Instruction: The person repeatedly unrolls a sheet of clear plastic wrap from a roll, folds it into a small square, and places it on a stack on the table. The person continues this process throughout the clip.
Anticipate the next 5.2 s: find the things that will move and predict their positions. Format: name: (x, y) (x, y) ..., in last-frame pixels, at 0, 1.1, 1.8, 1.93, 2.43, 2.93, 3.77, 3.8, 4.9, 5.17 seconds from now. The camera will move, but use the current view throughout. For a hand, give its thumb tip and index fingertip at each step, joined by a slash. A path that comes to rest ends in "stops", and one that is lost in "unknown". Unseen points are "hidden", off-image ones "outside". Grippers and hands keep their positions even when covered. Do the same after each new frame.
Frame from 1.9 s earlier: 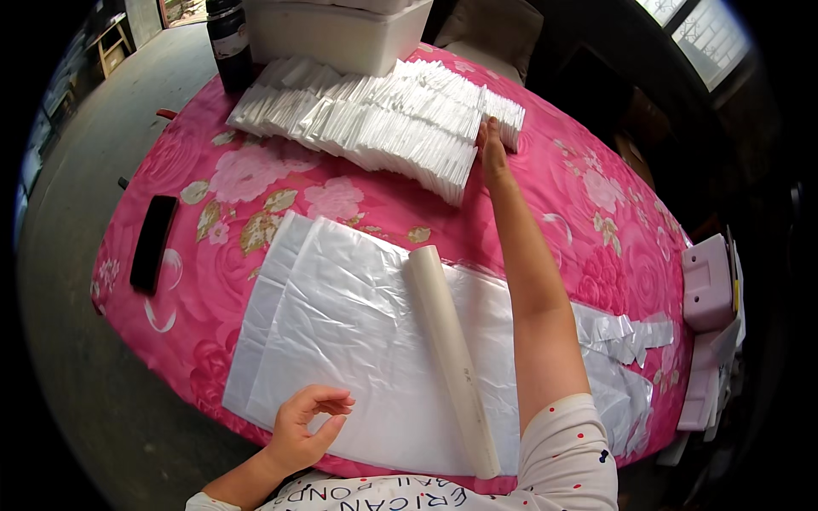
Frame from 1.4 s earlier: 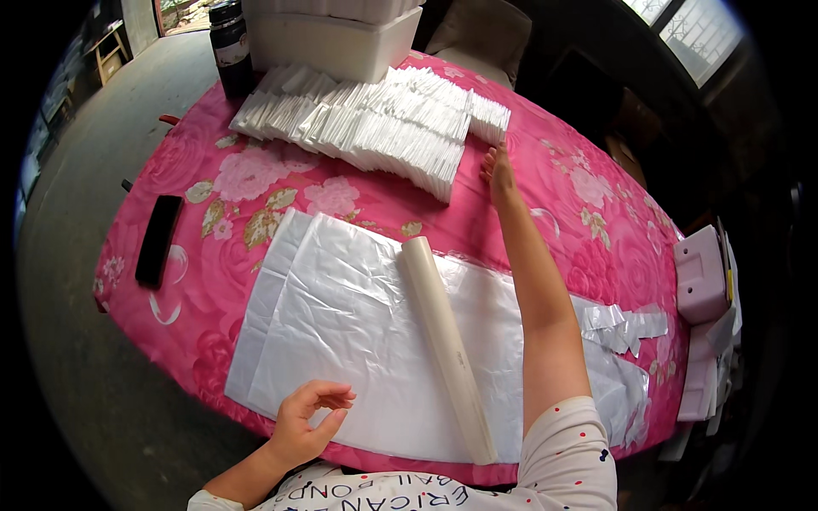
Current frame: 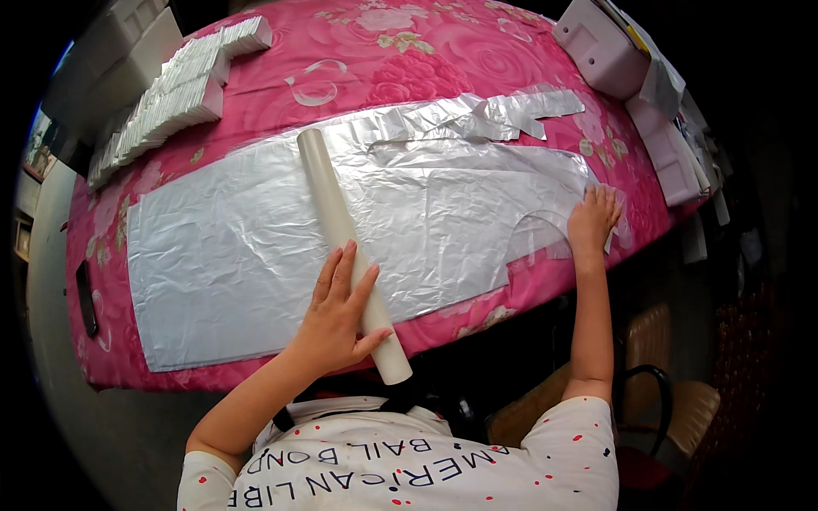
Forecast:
white plastic tube: (349, 253) (349, 253) (349, 253) (349, 253) (372, 262) (380, 260) (348, 251) stops
clear plastic bag: (371, 230) (381, 241) (353, 246) (330, 248) (282, 262) (260, 266) (269, 247) (268, 246) (226, 219) (244, 243)
left hand: (387, 330)/(374, 269) (413, 336)/(411, 283) (281, 290)/(282, 276) (223, 293)/(225, 281) (169, 285)/(169, 272) (327, 284)/(326, 239) (352, 280)/(338, 232) (351, 280)/(338, 232) (358, 275)/(346, 228) (363, 270)/(353, 228)
right hand: (578, 202)/(594, 185) (481, 254)/(502, 259) (455, 242)/(466, 215) (483, 234)/(494, 219) (370, 369)/(393, 358) (383, 366)/(406, 357) (338, 156)/(345, 156) (337, 150)/(344, 149) (124, 221)/(124, 211) (155, 283)/(152, 254)

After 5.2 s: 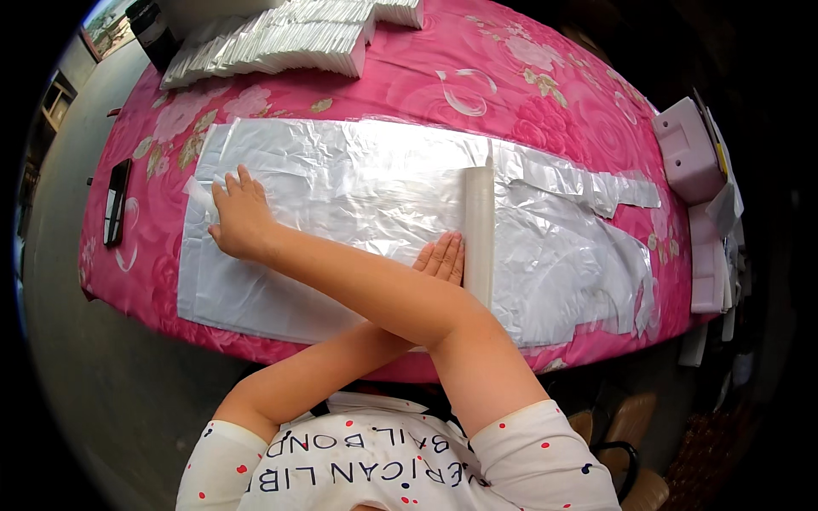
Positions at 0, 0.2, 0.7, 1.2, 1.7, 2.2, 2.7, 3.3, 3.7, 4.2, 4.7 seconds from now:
white plastic tube: (478, 275) (478, 275) (464, 280) (358, 266) (243, 267) (213, 278) (269, 276) (320, 302) (317, 326) (308, 356) (341, 352)
clear plastic bag: (351, 224) (314, 209) (396, 260) (353, 229) (232, 223) (186, 237) (246, 235) (330, 275) (333, 292) (367, 261) (405, 238)
left hand: (456, 289)/(462, 246) (422, 246)/(430, 208) (429, 137)/(443, 159) (226, 198)/(250, 188) (212, 355)/(198, 325) (214, 411)/(250, 354) (287, 409)/(299, 377) (280, 362)/(305, 371) (282, 397)/(304, 389) (271, 423)/(293, 410) (257, 391)/(261, 354)
right hand: (214, 224)/(219, 191) (322, 302)/(300, 243) (484, 306)/(481, 267) (281, 395)/(261, 354) (228, 293)/(216, 258) (180, 229)/(195, 206) (230, 261)/(245, 219) (343, 206)/(351, 193) (382, 196)/(378, 201) (438, 164)/(438, 172) (447, 151)/(447, 159)

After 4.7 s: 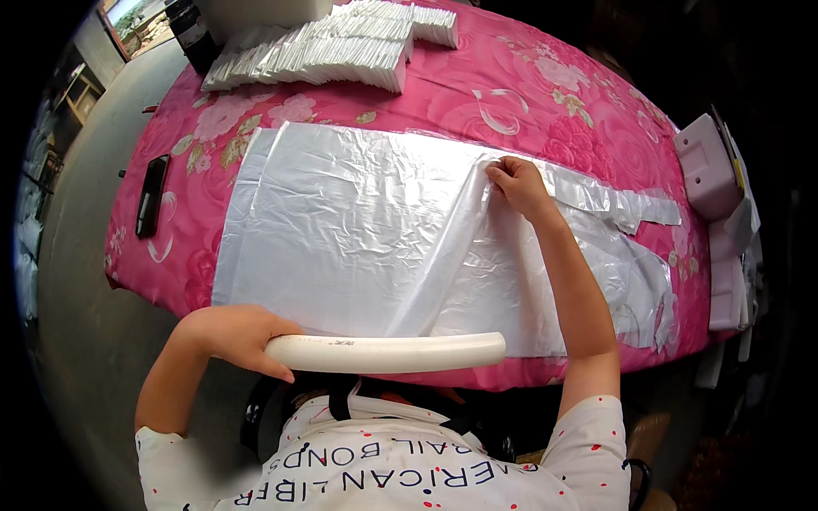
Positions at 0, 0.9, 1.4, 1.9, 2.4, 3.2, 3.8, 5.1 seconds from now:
white plastic tube: (377, 354) (391, 267) (396, 275) (505, 223) (410, 210) (417, 171) stops
clear plastic bag: (445, 249) (438, 239) (432, 243) (427, 264) (423, 270) (421, 296) (426, 252) (421, 304)
left hand: (291, 384)/(297, 350) (391, 387)/(429, 335) (401, 398)/(431, 343) (403, 386)/(435, 340) (413, 381)/(441, 359) (395, 350)/(416, 316) (425, 322)/(415, 262) (400, 345)/(422, 326)
right hand: (487, 169)/(487, 176) (464, 166)/(463, 172) (442, 313)/(434, 276) (549, 286)/(555, 249) (466, 222)/(446, 192) (443, 327)/(423, 308) (439, 275)/(442, 284) (448, 330)/(430, 322)

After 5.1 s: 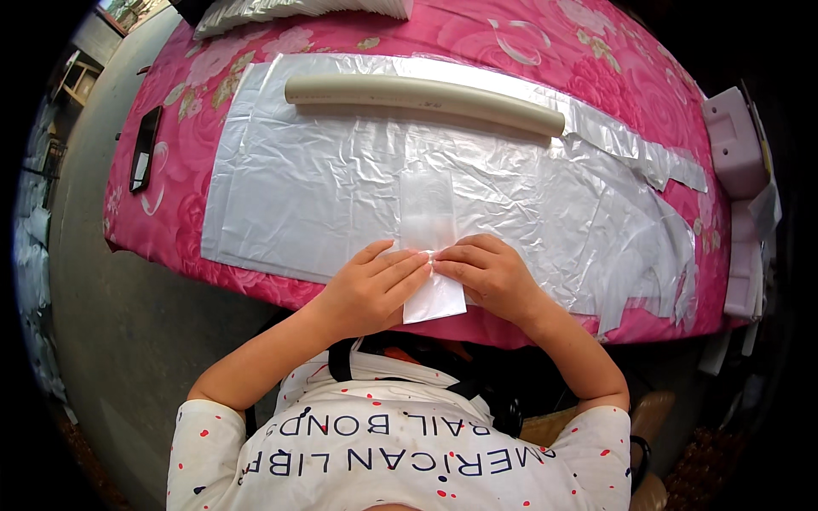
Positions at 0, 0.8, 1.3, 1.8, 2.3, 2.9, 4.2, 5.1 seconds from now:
white plastic tube: (428, 95) (428, 95) (428, 95) (428, 95) (428, 95) (428, 95) (482, 215) (506, 222)
clear plastic bag: (428, 243) (428, 210) (441, 214) (439, 218) (406, 213) (347, 253) (467, 32) (467, 32)
left hand: (404, 289)/(428, 268) (403, 224)/(382, 165) (457, 259)/(429, 175) (459, 266)/(426, 176) (348, 342)/(360, 333) (315, 310)/(313, 283) (500, 276)/(509, 205) (512, 277)/(530, 213)
right hand: (458, 275)/(438, 264) (446, 213)/(460, 237) (449, 211)/(460, 236) (469, 246)/(486, 239) (361, 245)/(369, 184) (374, 238)/(376, 232) (542, 271)/(557, 228) (556, 247)/(568, 210)

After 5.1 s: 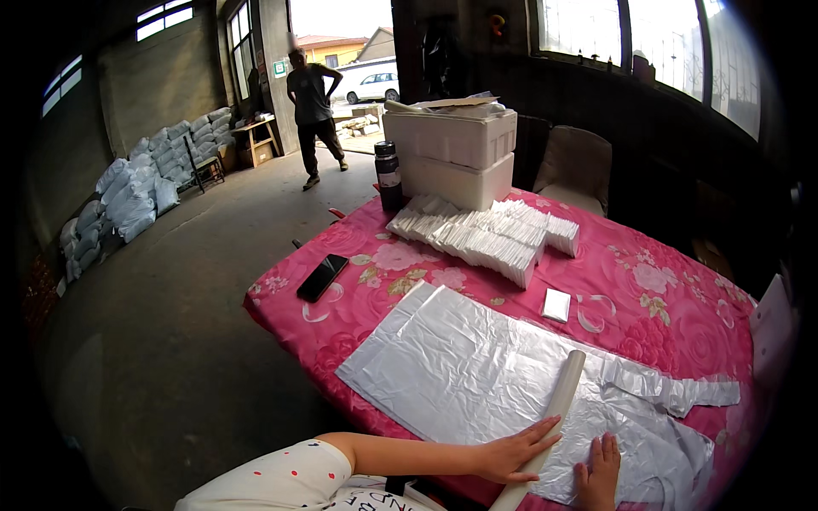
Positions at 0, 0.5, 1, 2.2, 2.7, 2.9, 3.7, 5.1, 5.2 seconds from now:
white plastic tube: (543, 434) (557, 441) (560, 443) (555, 454) (557, 455) (557, 453) (557, 453) (471, 398) (465, 397)
clear plastic bag: (505, 383) (527, 404) (554, 408) (497, 391) (500, 392) (504, 392) (508, 387) (484, 379) (485, 370)
left hand: (535, 475)/(562, 431) (544, 488)/(572, 450) (556, 489)/(576, 455) (533, 436)/(550, 404) (545, 446)/(563, 414) (546, 447)/(564, 415) (541, 446)/(559, 414) (370, 378)/(390, 370) (362, 381)/(383, 374)
right hand: (579, 464)/(596, 437) (682, 482)/(688, 471) (628, 477)/(639, 479) outside outside (572, 430)/(571, 450) (708, 325)/(704, 311) (431, 427)/(425, 404) (449, 416)/(445, 393)

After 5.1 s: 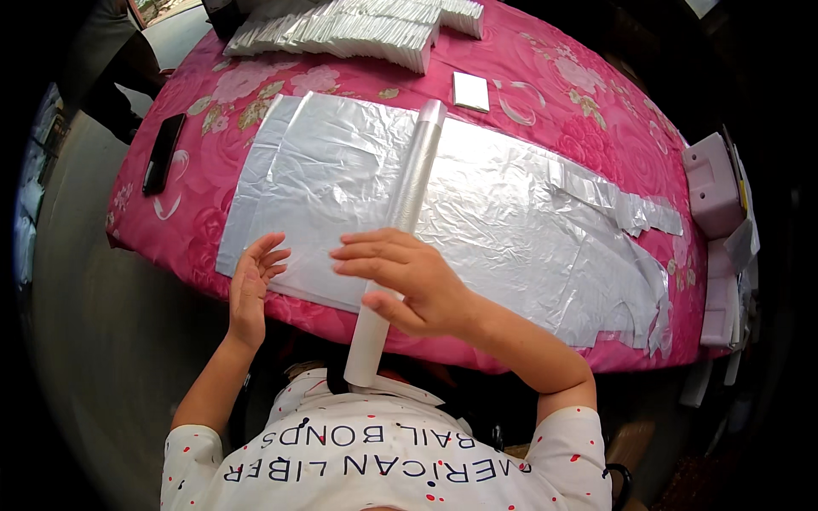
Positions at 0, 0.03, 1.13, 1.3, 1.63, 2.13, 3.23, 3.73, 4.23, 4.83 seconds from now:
white plastic tube: (396, 243) (387, 241) (366, 180) (383, 171) (395, 210) (387, 229) (340, 283) (334, 298) (283, 354) (407, 245)
clear plastic bag: (404, 207) (401, 194) (386, 130) (406, 124) (421, 159) (407, 189) (379, 229) (371, 243) (470, 202) (427, 197)
left hand: (253, 264)/(276, 235) (248, 273)/(270, 245) (328, 297)/(335, 268) (359, 307)/(351, 276) (359, 352)/(383, 300) (344, 352)/(382, 326) (308, 324)/(327, 339) (310, 329)/(328, 341) (247, 386)/(262, 382) (389, 298)/(410, 258)
right hand: (361, 311)/(338, 276) (377, 282)/(359, 247) (340, 149)/(354, 129) (351, 152)/(370, 130) (401, 145)/(399, 126) (404, 154)/(404, 138) (446, 152)/(437, 159) (423, 172)/(425, 181) (541, 148)/(540, 158) (460, 139)/(460, 147)

